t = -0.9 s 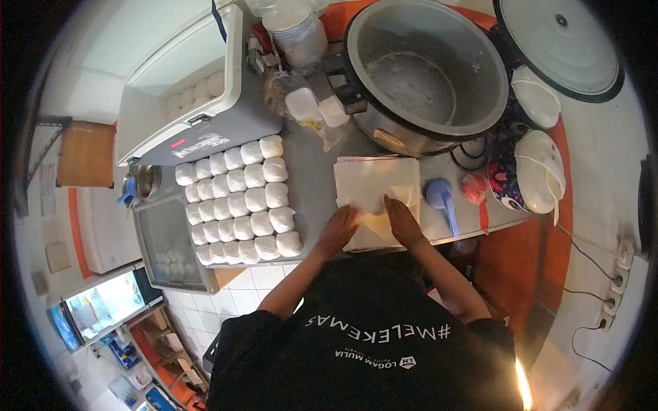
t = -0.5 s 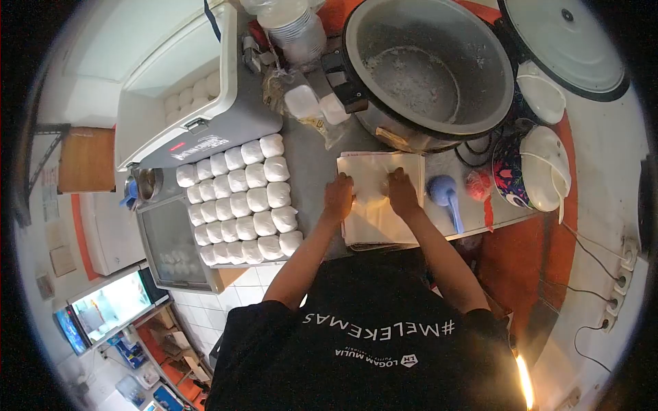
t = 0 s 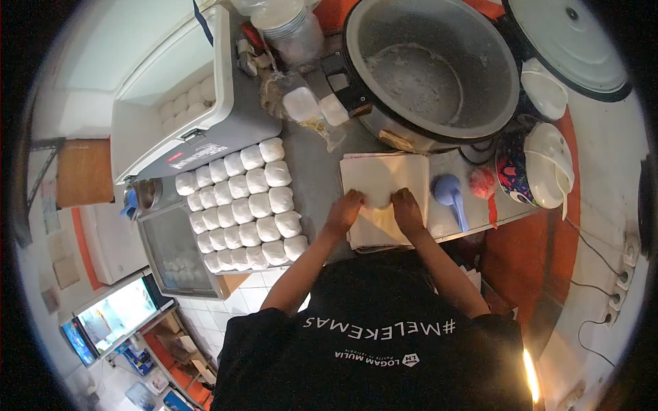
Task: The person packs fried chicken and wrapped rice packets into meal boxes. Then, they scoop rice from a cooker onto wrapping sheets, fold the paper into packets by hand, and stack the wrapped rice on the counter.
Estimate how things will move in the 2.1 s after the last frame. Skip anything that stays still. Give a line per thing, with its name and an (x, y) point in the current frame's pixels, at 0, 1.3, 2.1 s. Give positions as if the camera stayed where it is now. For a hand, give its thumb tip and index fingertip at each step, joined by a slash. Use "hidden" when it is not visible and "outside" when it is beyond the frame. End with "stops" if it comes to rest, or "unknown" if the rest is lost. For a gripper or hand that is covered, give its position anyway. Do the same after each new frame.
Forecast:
white paper-wrapped rice packet: (377, 192) (333, 244) (207, 219)
left hand: (360, 205)/(362, 197) (350, 232)/(343, 223) (196, 216)/(200, 208)
right hand: (397, 206)/(393, 196) (352, 258)/(337, 200) (207, 232)/(208, 210)

